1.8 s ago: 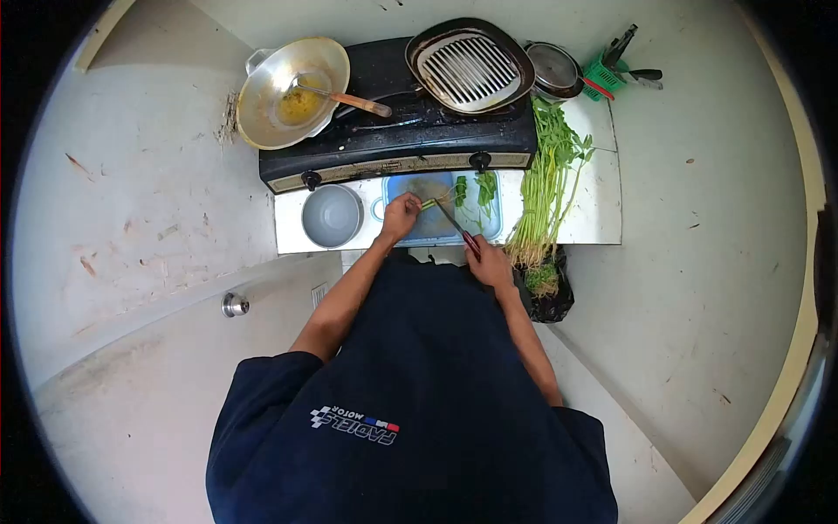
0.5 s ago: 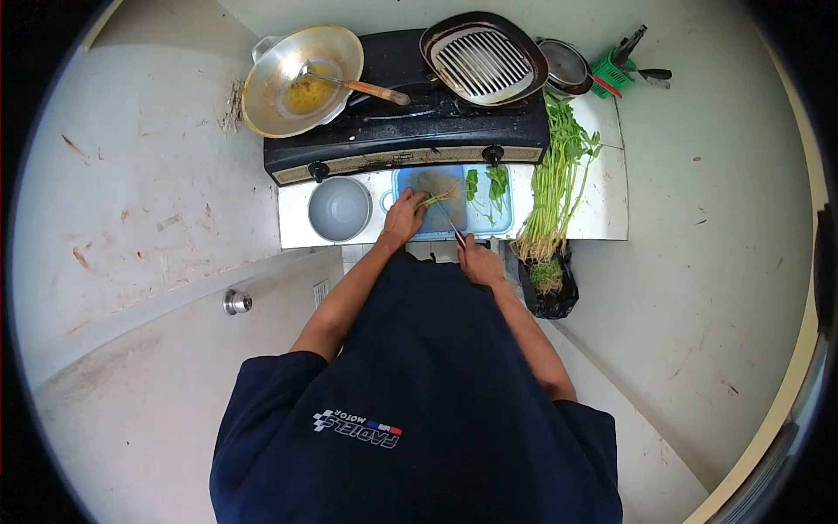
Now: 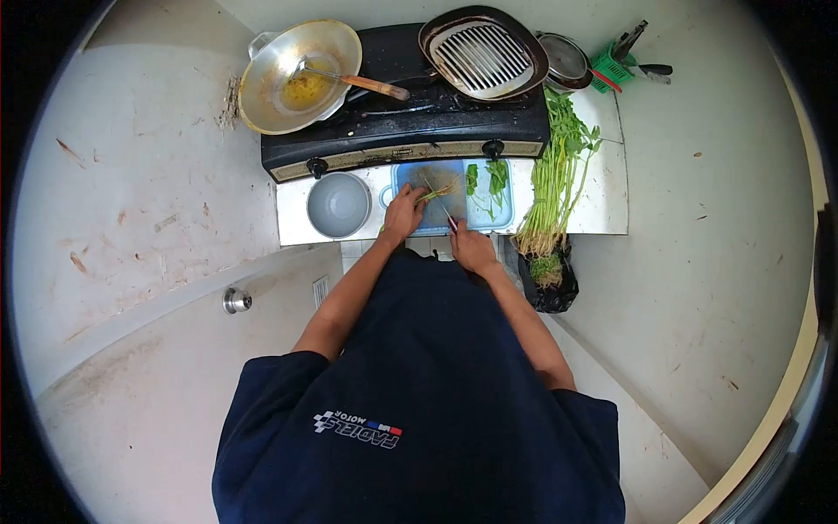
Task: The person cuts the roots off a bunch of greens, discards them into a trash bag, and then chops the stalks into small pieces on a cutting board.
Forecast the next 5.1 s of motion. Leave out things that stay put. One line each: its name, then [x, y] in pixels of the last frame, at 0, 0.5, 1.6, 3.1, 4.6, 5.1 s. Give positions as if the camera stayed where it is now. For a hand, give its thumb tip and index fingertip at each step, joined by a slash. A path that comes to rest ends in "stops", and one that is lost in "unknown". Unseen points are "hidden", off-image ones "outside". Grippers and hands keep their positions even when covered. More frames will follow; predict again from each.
small bunch of green stalks: [424, 198] [421, 199] [424, 198] [421, 200] [373, 196] [402, 216]
left hand: [422, 202]/[426, 192] [424, 203]/[426, 193] [427, 200]/[428, 193] [426, 201]/[427, 194] [380, 196]/[376, 189] [409, 211]/[402, 210]
right hand: [452, 234]/[463, 225] [447, 229]/[460, 222] [453, 233]/[466, 223] [456, 237]/[466, 231] [454, 220]/[451, 203] [415, 203]/[402, 195]

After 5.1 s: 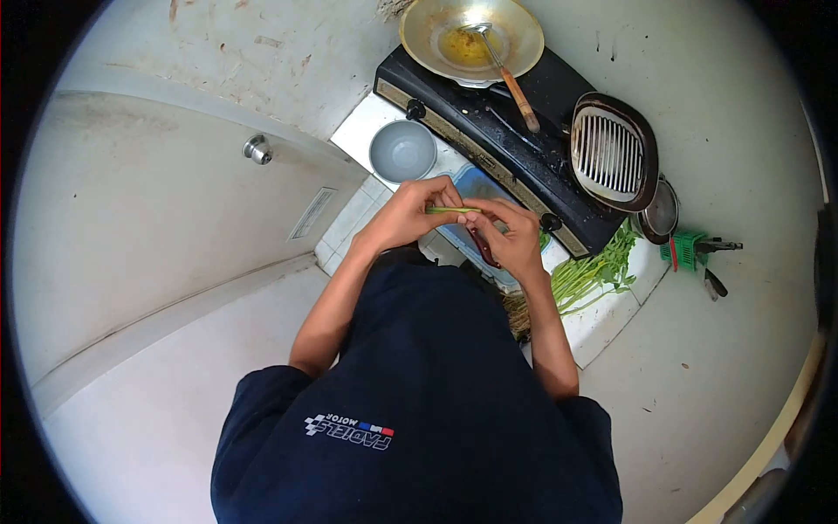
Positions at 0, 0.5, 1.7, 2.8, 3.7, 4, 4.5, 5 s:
small bunch of green stalks: [448, 210] [454, 186] [439, 162] stops
brown root ends: [489, 215] [489, 215] hidden [490, 209] [497, 229] [502, 225] [462, 279] [440, 302]
left hand: [462, 215]/[457, 209] [406, 165]/[408, 167] [396, 130]/[405, 123] [484, 221]/[496, 210] [493, 237]/[497, 229] [498, 233]/[501, 227] [463, 277]/[463, 275] [438, 308]/[439, 306]
right hand: [473, 215]/[470, 200] [509, 206]/[506, 203] [497, 196]/[502, 192] [495, 249]/[496, 242] [503, 249]/[503, 242] [500, 243]/[505, 239] [458, 290]/[463, 290] [430, 321]/[434, 320]

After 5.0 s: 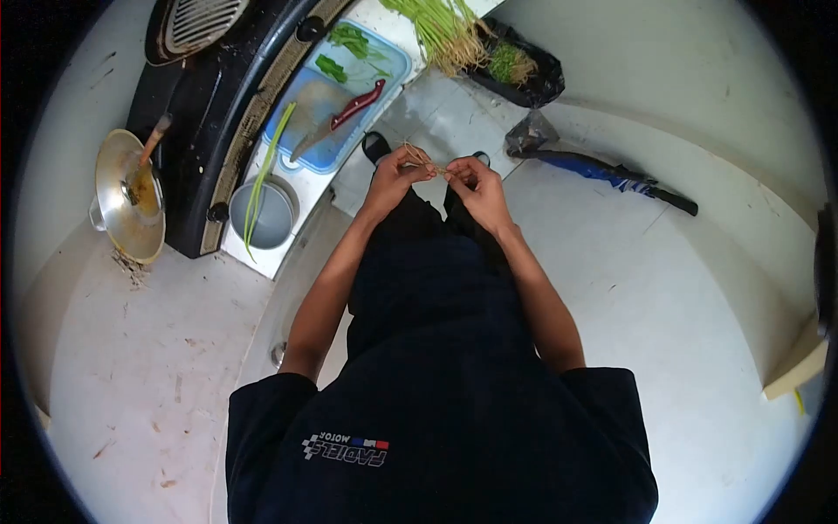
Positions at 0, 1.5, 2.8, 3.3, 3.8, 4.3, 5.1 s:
small bunch of green stalks: [263, 174] [263, 174] [264, 175] [272, 176] [272, 135] [298, 122] [299, 134]
brown root ends: [426, 162] [545, 67] hidden hidden hidden hidden hidden
left hand: [431, 168]/[429, 165] [520, 65]/[515, 62] [265, 160]/[261, 150] [277, 150]/[273, 154] [247, 153]/[251, 146] [270, 143]/[274, 133] [282, 155]/[286, 151]
right hand: [450, 177]/[451, 170] [548, 84]/[549, 81] [349, 124]/[346, 115] [327, 121]/[326, 120] [271, 91]/[271, 93] [293, 80]/[301, 89] [309, 73]/[316, 73]

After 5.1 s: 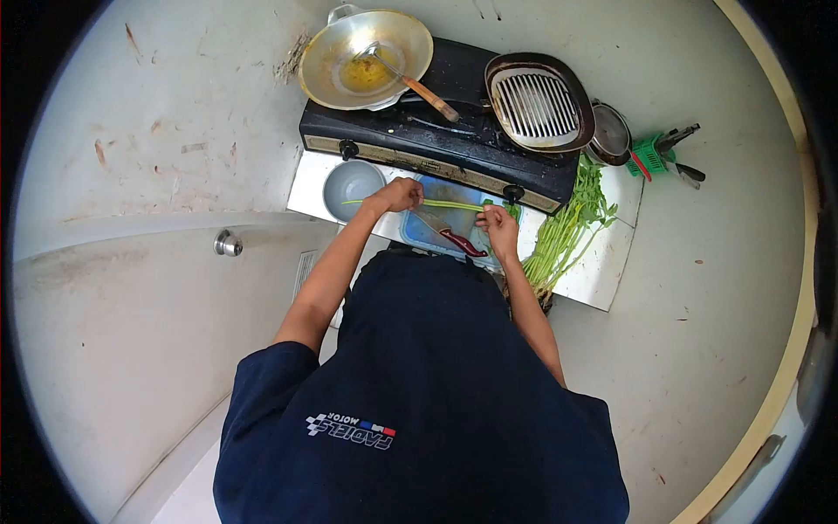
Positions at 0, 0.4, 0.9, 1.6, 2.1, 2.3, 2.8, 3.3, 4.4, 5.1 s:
small bunch of green stalks: [427, 203] [426, 197] [427, 195] [427, 196] [427, 196] [425, 196] [423, 196] [420, 197] [391, 192] [407, 220]
left hand: [415, 201]/[417, 203] [419, 193]/[420, 193] [421, 192]/[421, 193] [419, 193]/[425, 193] [422, 193]/[426, 193] [421, 194]/[428, 192] [418, 195]/[429, 196] [416, 196]/[428, 195] [412, 193]/[418, 192] [431, 235]/[432, 232]
right hand: [485, 208]/[484, 210] [459, 243]/[469, 234] [449, 261]/[459, 249] [426, 240]/[436, 246] [422, 244]/[433, 249] [421, 244]/[431, 251] [420, 247]/[431, 254] [420, 248]/[432, 253] [425, 245]/[436, 249] [439, 233]/[438, 235]

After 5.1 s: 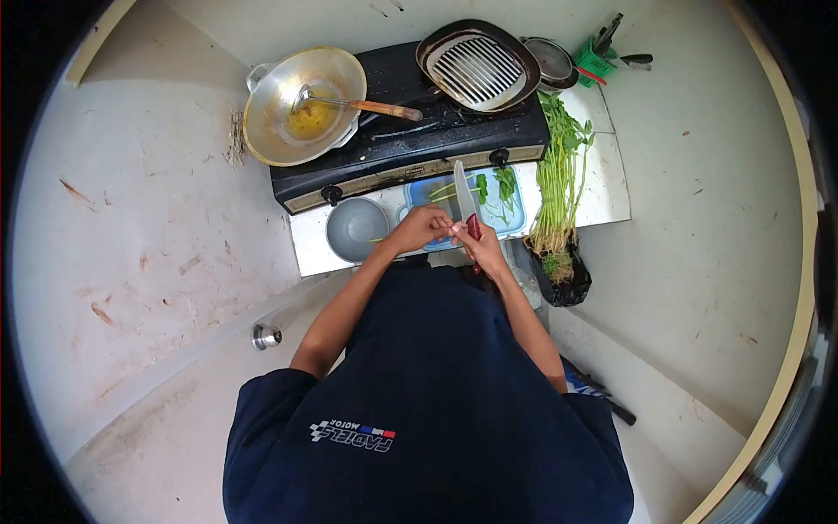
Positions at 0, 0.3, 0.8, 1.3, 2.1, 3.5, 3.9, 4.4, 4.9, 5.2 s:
red-handled kitchen knife: [469, 210] [493, 203] [495, 193] [507, 202] [443, 228] [438, 224] [440, 226] [442, 233] [460, 217] [493, 223]
small bunch of green stalks: [422, 229] [464, 227] [457, 217] [451, 209] [451, 208] [454, 208] stops
left hand: [450, 232]/[449, 229] [460, 230]/[459, 229] [436, 224]/[436, 221] [422, 216]/[425, 215] [426, 216]/[425, 213] [425, 215]/[427, 214] [425, 216]/[426, 213] [420, 214]/[422, 213] [425, 215]/[429, 211] [461, 223]/[466, 218]
right hand: [456, 226]/[455, 228] [482, 222]/[484, 225] [487, 209]/[489, 211] [502, 215]/[501, 216] [446, 245]/[459, 251] [439, 239]/[452, 242] [441, 242]/[455, 246] [442, 248]/[456, 252] [457, 228]/[460, 240] [492, 236]/[494, 247]

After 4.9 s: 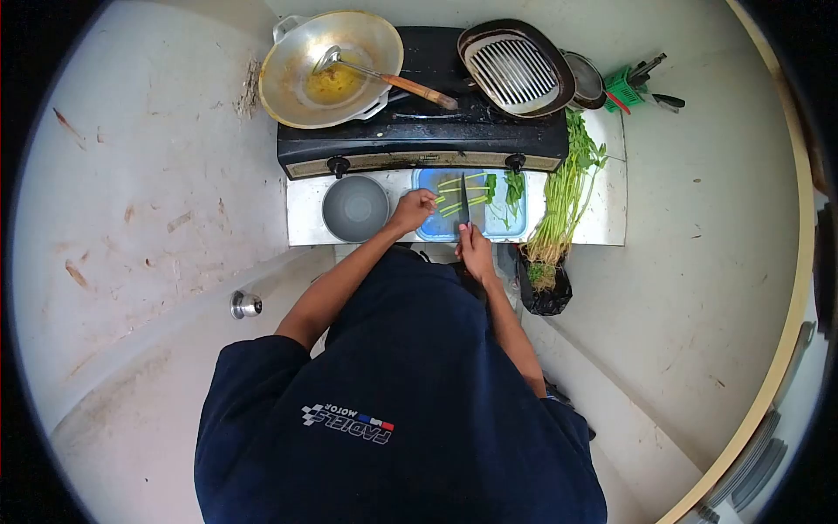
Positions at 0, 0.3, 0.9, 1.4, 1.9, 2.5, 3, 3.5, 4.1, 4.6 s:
red-handled kitchen knife: [466, 214] [497, 226] [512, 223] [504, 238] [506, 244] [498, 237] [505, 242] [527, 253] [539, 263] [555, 265]
small bunch of green stalks: [460, 206] [460, 206] [460, 206] [460, 205] [466, 205] [475, 206] [490, 210] [520, 223] [526, 223] [527, 224]
left hand: [430, 204]/[435, 201] [466, 219]/[471, 216] [458, 195]/[456, 192] [462, 216]/[460, 203] [465, 219]/[468, 206] [470, 220]/[474, 207] [483, 219]/[493, 207] [510, 225]/[522, 218] [516, 228]/[524, 218] [502, 197]/[502, 193]
right hand: [463, 224]/[461, 236] [495, 238]/[493, 249] [515, 238]/[517, 244] [518, 248]/[518, 245] [514, 251]/[514, 249] [505, 243]/[500, 248] [510, 247]/[503, 252] [532, 259]/[525, 265] [544, 269]/[538, 278] [561, 274]/[559, 281]

